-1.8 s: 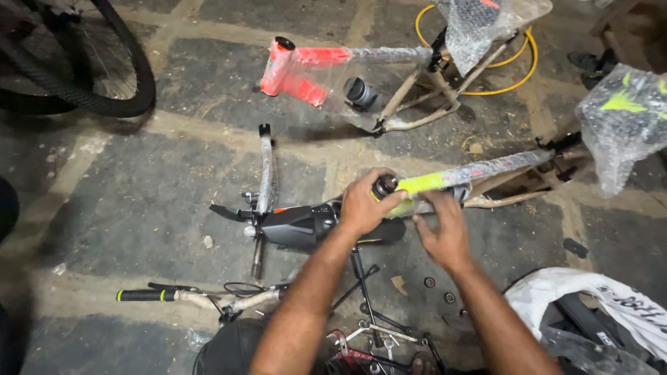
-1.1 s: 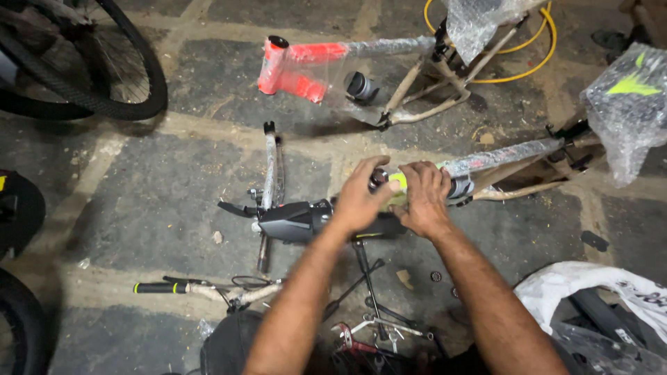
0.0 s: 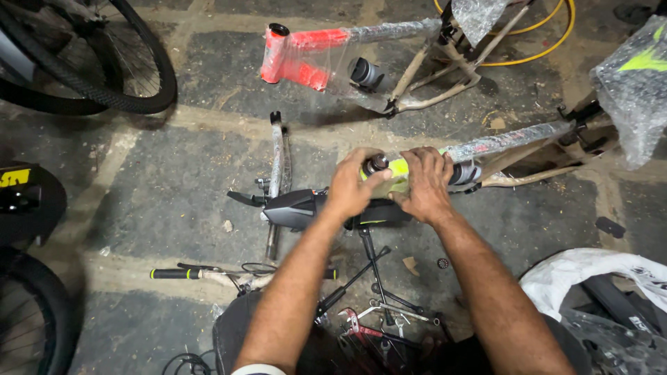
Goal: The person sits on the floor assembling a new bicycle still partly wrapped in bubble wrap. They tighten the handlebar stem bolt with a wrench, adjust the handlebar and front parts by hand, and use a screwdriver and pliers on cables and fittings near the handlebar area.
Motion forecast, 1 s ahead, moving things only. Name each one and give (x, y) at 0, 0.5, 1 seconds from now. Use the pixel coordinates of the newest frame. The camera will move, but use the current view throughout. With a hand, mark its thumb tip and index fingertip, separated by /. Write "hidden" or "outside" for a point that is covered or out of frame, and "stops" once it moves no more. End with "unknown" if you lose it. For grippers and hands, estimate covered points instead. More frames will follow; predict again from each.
left hand: (391, 171)/(379, 151) (395, 167)/(380, 154) (396, 173)/(388, 135)

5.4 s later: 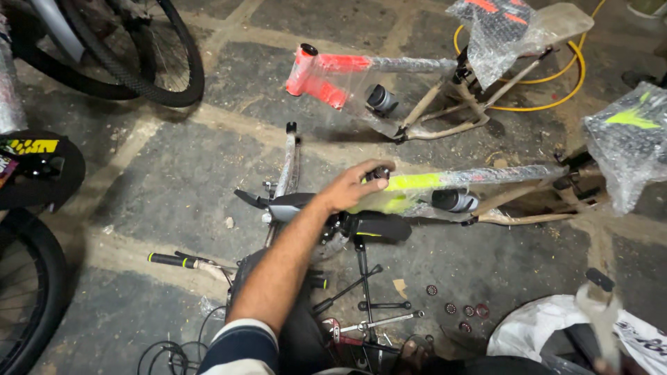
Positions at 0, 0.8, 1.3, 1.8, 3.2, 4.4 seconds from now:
large silver double-ended wrench: (606, 335) (454, 222) (443, 225) (432, 206) (443, 223) (373, 264)
neon yellow and grey bicycle frame: (479, 177) (488, 177) (490, 182) (490, 181) (497, 190) (490, 185)
dark round headset nut: (378, 174) (382, 182) (385, 183) (385, 183) (392, 192) (391, 190)
left hand: (385, 184)/(391, 168) (398, 186)/(381, 175) (403, 191)/(383, 168) (400, 192)/(385, 173) (406, 203)/(401, 184) (398, 199)/(392, 184)
right hand: (594, 343)/(617, 355) (455, 207)/(446, 201) (435, 218)/(444, 193) (416, 198)/(422, 172) (435, 210)/(442, 188) (381, 235)/(378, 232)

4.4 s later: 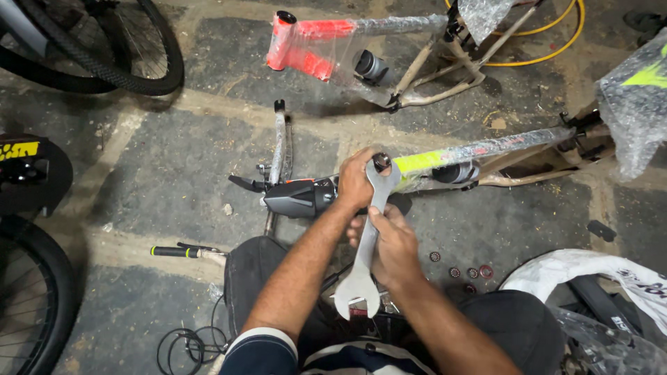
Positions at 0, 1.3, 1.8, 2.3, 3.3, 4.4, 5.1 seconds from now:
large silver double-ended wrench: (368, 240) (446, 237) (409, 232) (411, 196) (429, 210) (419, 185) (431, 204)
neon yellow and grey bicycle frame: (482, 149) (458, 134) (463, 124) (459, 118) (457, 119) (455, 117) (461, 120)
dark round headset nut: (381, 162) (375, 157) (367, 155) stops
left hand: (389, 172)/(382, 156) (388, 165)/(385, 152) (379, 160)/(378, 149) (381, 163)/(372, 151) (380, 164)/(370, 143) (368, 164)/(377, 134) (370, 166)/(380, 142)
right hand: (374, 210)/(370, 207) (456, 244)/(458, 214) (398, 229)/(410, 227) (406, 204)/(407, 173) (422, 211)/(430, 189) (409, 176)/(420, 172) (419, 203)/(428, 197)

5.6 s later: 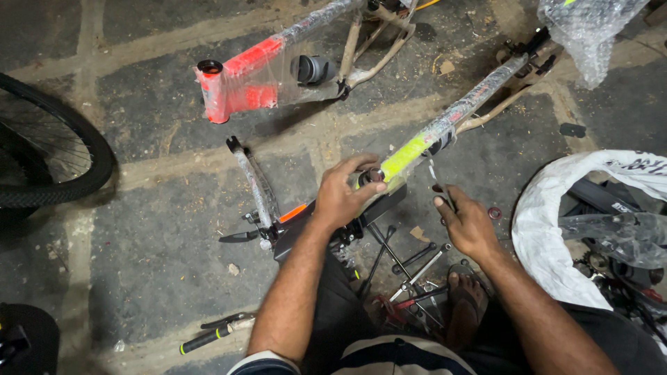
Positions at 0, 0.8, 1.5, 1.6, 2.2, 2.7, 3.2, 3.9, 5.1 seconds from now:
large silver double-ended wrench: (446, 198) (439, 203) (440, 203) (439, 199) (424, 168) (423, 223) (368, 233) (461, 179) (469, 155)
dark round headset nut: (372, 177) (375, 178) (374, 177) (374, 177) (381, 176) (383, 174) (388, 176) (388, 172) (393, 172)
left hand: (385, 188)/(376, 157) (391, 193)/(380, 152) (390, 188)/(382, 158) (386, 189)/(379, 153) (396, 184)/(383, 171) (399, 184)/(386, 169) (398, 184)/(391, 171) (407, 178)/(386, 163) (405, 180)/(389, 172)
right hand: (438, 202)/(439, 189) (430, 207)/(432, 194) (431, 206)/(433, 193) (431, 203)/(434, 189) (433, 174)/(405, 149) (445, 266)/(418, 242) (375, 273)/(352, 263) (502, 174)/(492, 176) (529, 126)/(511, 134)

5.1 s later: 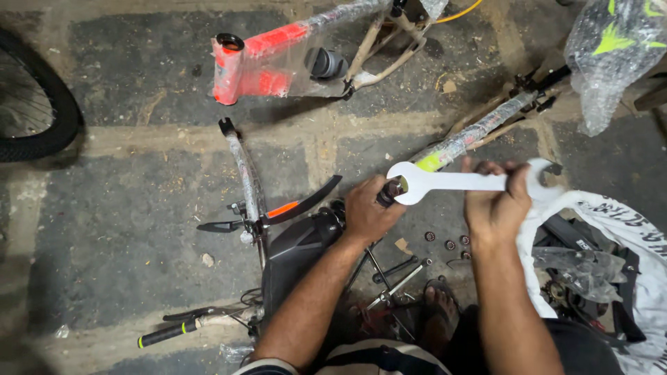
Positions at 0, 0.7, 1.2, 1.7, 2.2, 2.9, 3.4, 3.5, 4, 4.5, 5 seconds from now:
large silver double-ended wrench: (471, 182) (440, 189) (457, 255) (450, 253) (407, 257) (317, 213) (398, 258) (403, 251) (433, 246) (450, 199) (425, 140)
neon yellow and grey bicycle frame: (474, 132) (472, 133) (467, 131) (465, 131) (465, 129) (468, 139) (472, 130) (472, 126) (475, 127) (485, 133) (513, 141)
dark round headset nut: (395, 187) (392, 191) (391, 186) (388, 187) (386, 185) (396, 194) (391, 175) (391, 168) (393, 168) (400, 180) (420, 202)
left hand: (407, 198)/(391, 187) (409, 199)/(392, 186) (403, 196)/(393, 173) (404, 195)/(395, 174) (401, 188)/(393, 174) (403, 197)/(395, 186) (395, 172)/(390, 164) (394, 165)/(390, 160) (399, 170)/(391, 159) (409, 183)/(389, 169) (419, 204)/(406, 186)
right hand: (534, 165)/(516, 169) (488, 169)/(475, 172) (452, 287)/(471, 270) (533, 303)/(480, 272) (412, 371)/(398, 307) (222, 244)/(216, 216) outside/(357, 359) outside/(370, 354) (433, 341)/(407, 308) (486, 227)/(479, 197) (441, 113)/(440, 104)

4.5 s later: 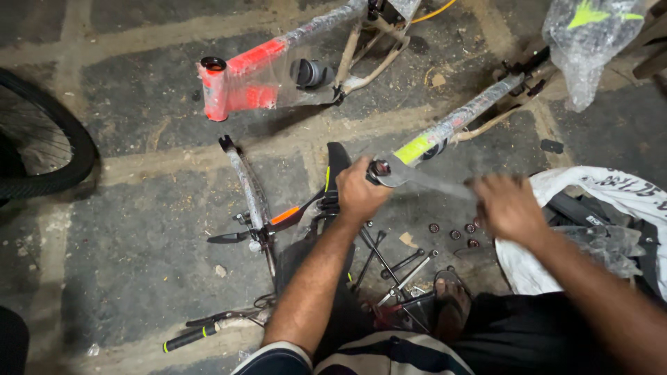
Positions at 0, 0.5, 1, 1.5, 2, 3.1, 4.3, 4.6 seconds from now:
large silver double-ended wrench: (443, 185) (410, 131) (400, 127) (529, 111) (430, 137) (411, 146) (426, 234) (432, 211)
neon yellow and grey bicycle frame: (463, 116) (490, 120) (489, 120) (463, 133) (470, 140) (444, 135) (456, 112) (454, 114)
dark round headset nut: (380, 169) (401, 187) (395, 188) (383, 184) (389, 190) (389, 190) (378, 173) (377, 173)
left hand: (397, 174)/(377, 162) (409, 192)/(395, 176) (407, 188)/(395, 175) (401, 181)/(390, 165) (382, 203)/(366, 177) (360, 236)/(358, 210) (393, 180)/(383, 166) (400, 184)/(379, 165)
right hand: (481, 209)/(470, 180) (421, 103)/(419, 95) (383, 110)/(374, 67) (562, 133)/(582, 119) (423, 162)/(417, 157) (407, 159)/(401, 155) (413, 248)/(417, 245) (443, 233)/(437, 207)

